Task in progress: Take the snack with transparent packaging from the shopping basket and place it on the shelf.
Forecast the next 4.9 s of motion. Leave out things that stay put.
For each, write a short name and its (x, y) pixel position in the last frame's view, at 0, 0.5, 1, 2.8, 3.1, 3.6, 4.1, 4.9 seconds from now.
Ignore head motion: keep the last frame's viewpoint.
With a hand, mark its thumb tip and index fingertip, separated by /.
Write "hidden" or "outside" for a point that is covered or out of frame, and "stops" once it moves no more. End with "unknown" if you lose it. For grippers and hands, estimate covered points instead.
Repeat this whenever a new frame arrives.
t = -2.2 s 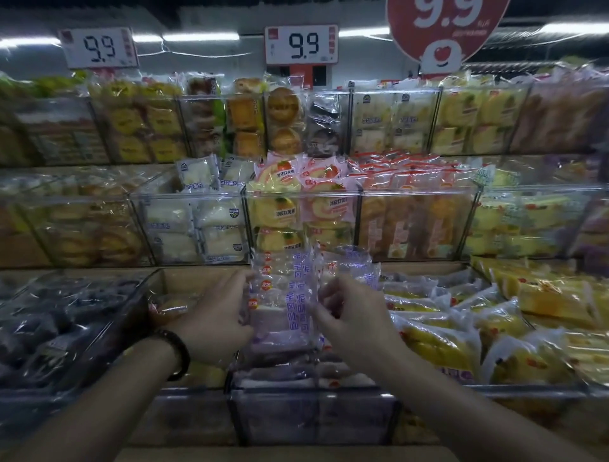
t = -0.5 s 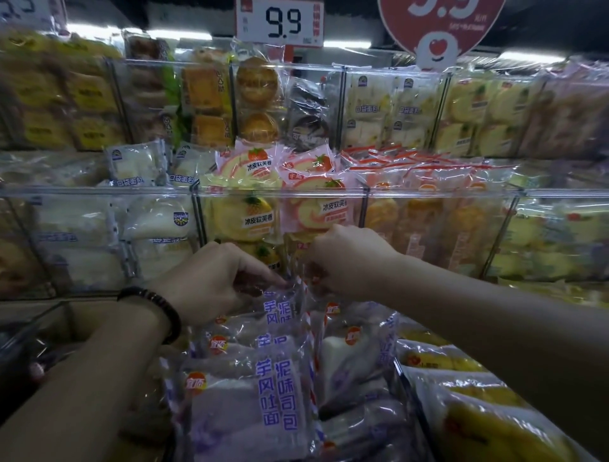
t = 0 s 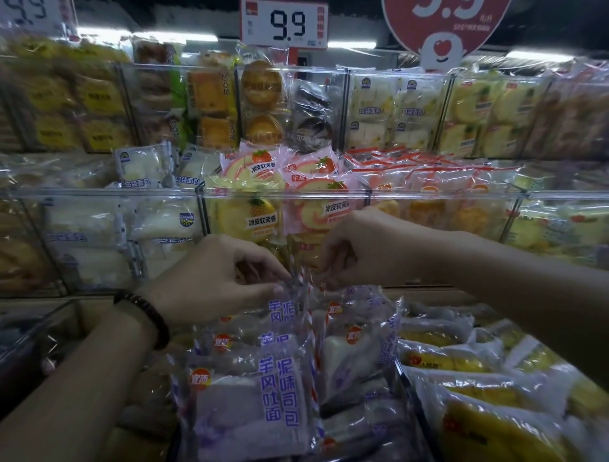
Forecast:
clear taro toast packet with purple lettering: (247, 405) (247, 405) (247, 405) (247, 405) (247, 405) (247, 405) (246, 379) (249, 389)
clear taro toast packet with purple lettering: (358, 355) (358, 355) (358, 355) (351, 336) (348, 337) (370, 346) stops
left hand: (285, 291)/(290, 276) (280, 323)/(303, 285) (265, 320)/(297, 290) (277, 348)/(305, 313) (264, 346)/(311, 303) (201, 393)/(189, 349) (188, 436)/(196, 406) (400, 363)/(392, 371)
right hand: (337, 280)/(319, 272) (339, 312)/(331, 308) (337, 284)/(342, 284) (332, 327)/(344, 319) (325, 342)/(326, 314) (355, 455)/(336, 380) outside/(273, 419) (545, 370)/(526, 363)

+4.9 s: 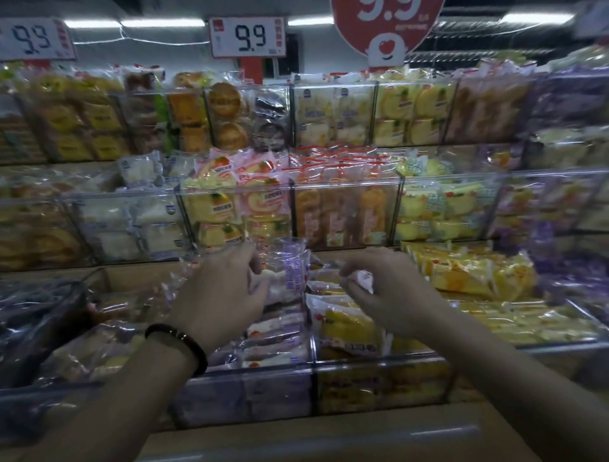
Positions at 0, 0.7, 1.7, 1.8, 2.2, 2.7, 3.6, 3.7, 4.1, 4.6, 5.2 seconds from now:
left hand: (267, 276)/(258, 277) (339, 253)/(347, 249) (334, 252)/(342, 253) (333, 254)/(342, 253) (331, 254)/(338, 250) (349, 267)/(359, 261) (340, 258)/(348, 260) (340, 259)/(347, 259) (350, 273)/(359, 266) (363, 295)/(365, 284) (343, 290)/(352, 281)
right hand: (341, 277)/(340, 276) (381, 264)/(374, 259) (377, 257)/(360, 246) (377, 258)/(361, 250) (379, 262)/(359, 253) (386, 280)/(373, 274) (377, 262)/(366, 257) (375, 262)/(367, 263) (390, 281)/(374, 271) (379, 288)/(369, 286) (391, 285)/(388, 284)

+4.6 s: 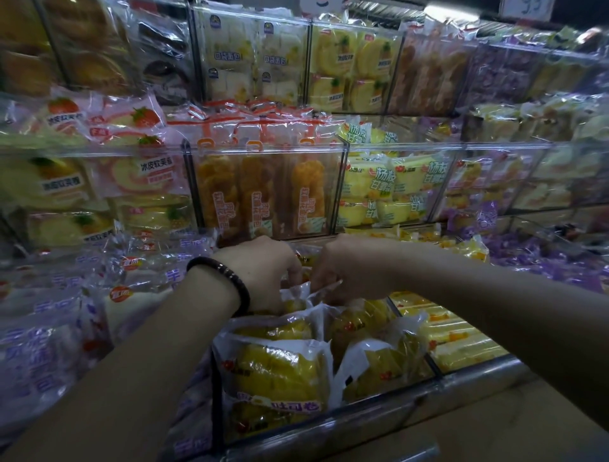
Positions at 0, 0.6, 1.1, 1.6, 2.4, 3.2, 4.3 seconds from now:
yellow toast roll in clear white-edged wrapper: (274, 374) (274, 374) (274, 374) (274, 374) (274, 374) (288, 357) (279, 355)
yellow toast roll in clear white-edged wrapper: (381, 367) (381, 367) (381, 367) (381, 367) (381, 367) (366, 356) (363, 346)
left hand: (298, 309)/(301, 292) (271, 303)/(282, 290) (274, 307)/(282, 286) (278, 298)/(295, 285) (294, 332)/(301, 310) (269, 298)/(277, 295) (288, 366)/(321, 317)
right hand: (321, 295)/(307, 292) (335, 290)/(332, 288) (320, 275)/(321, 274) (321, 271)/(322, 273) (371, 324)/(335, 297) (344, 307)/(330, 285) (366, 347)/(342, 308)

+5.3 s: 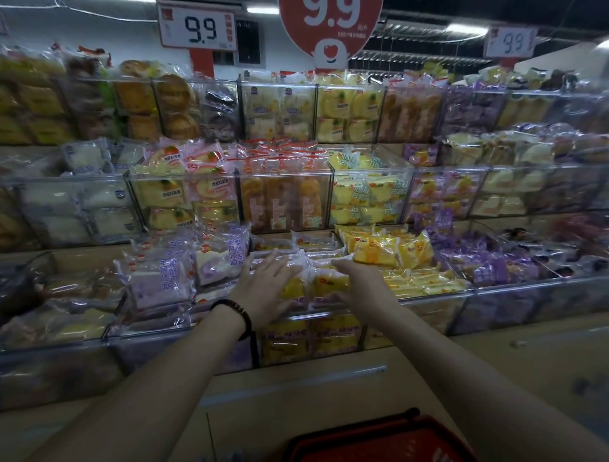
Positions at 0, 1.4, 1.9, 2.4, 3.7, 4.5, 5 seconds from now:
left hand: (296, 295)/(300, 263) (377, 219)/(369, 235) (377, 229)/(373, 239) (368, 228)/(374, 231) (379, 236)/(380, 234) (374, 235)/(377, 231) (381, 255)/(383, 238)
right hand: (333, 294)/(332, 258) (389, 231)/(380, 227) (388, 226)/(384, 225) (396, 236)/(386, 236) (409, 240)/(394, 239) (399, 236)/(393, 231) (410, 254)/(402, 242)

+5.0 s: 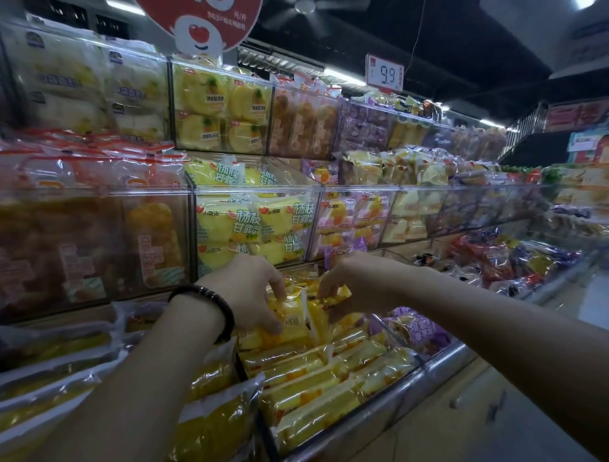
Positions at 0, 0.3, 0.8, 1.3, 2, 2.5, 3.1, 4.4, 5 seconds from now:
yellow toast roll in clear white-edged wrapper: hidden hidden hidden hidden (204, 431) (198, 430) (197, 441) stops
left hand: (287, 330)/(288, 296) (283, 328)/(281, 298) (280, 329)/(284, 299) (302, 315)/(289, 282) outside/(183, 461) outside outside/(359, 460) (563, 283)/(529, 297) (430, 246)/(420, 257)
right hand: (329, 317)/(316, 296) (314, 298)/(311, 284) (315, 311)/(306, 291) (349, 358)/(353, 316) outside outside outside/(356, 435) outside (459, 239)/(438, 242)

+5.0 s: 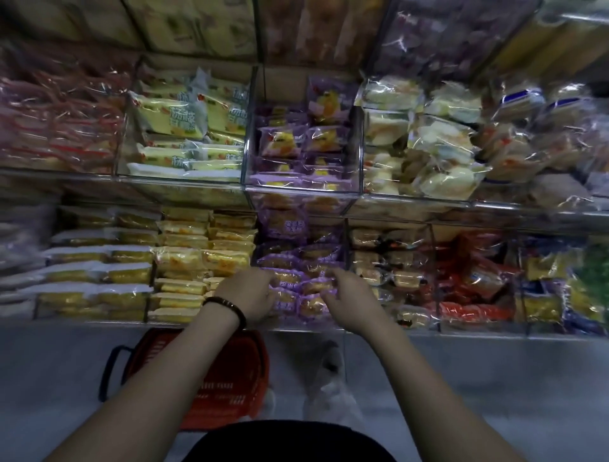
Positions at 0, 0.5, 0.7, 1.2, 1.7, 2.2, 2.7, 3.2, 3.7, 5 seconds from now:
small purple pastry packet: (278, 261) (278, 262) (280, 263) (279, 266) (280, 259) (278, 262) (281, 271) (279, 271) (279, 277) (282, 271)
small purple pastry packet: (321, 253) (314, 254) (315, 256) (315, 261) (320, 255) (317, 261) (319, 272) (318, 273) (315, 268) (318, 272)
left hand: (277, 291)/(275, 288) (281, 250)/(284, 250) (278, 253)/(283, 245) (278, 247)/(282, 242) (282, 243)/(287, 244) (282, 245)/(281, 246) (281, 260)/(291, 250) (279, 259)/(285, 263) (287, 260)/(282, 260) (288, 280)/(291, 267)
right hand: (324, 292)/(327, 275) (333, 262)/(326, 240) (331, 259)/(322, 240) (320, 257)/(313, 244) (321, 244)/(319, 239) (320, 249)/(313, 250) (324, 267)/(319, 257) (328, 271)/(324, 267) (322, 262)/(320, 256) (320, 297)/(317, 279)

